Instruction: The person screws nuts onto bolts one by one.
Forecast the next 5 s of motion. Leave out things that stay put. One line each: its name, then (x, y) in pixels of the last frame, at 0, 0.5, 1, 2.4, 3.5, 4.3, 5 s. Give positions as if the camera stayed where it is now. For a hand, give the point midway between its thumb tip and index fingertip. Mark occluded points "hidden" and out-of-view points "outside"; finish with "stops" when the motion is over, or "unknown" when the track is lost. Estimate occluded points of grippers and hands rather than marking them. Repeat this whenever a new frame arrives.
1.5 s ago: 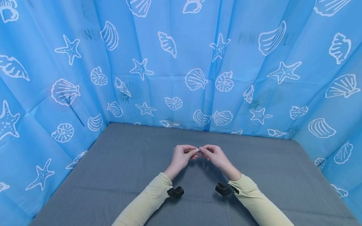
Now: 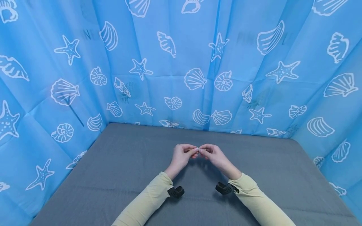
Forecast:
silver bolt: (199, 149) (198, 148) (198, 148) (198, 149) (197, 148) (190, 154) (191, 156)
small silver nut: (199, 149) (198, 148) (198, 148) (198, 149) (196, 148) (188, 154) (189, 156)
left hand: (201, 149) (201, 148) (201, 148) (201, 148) (199, 148) (191, 154) (192, 154)

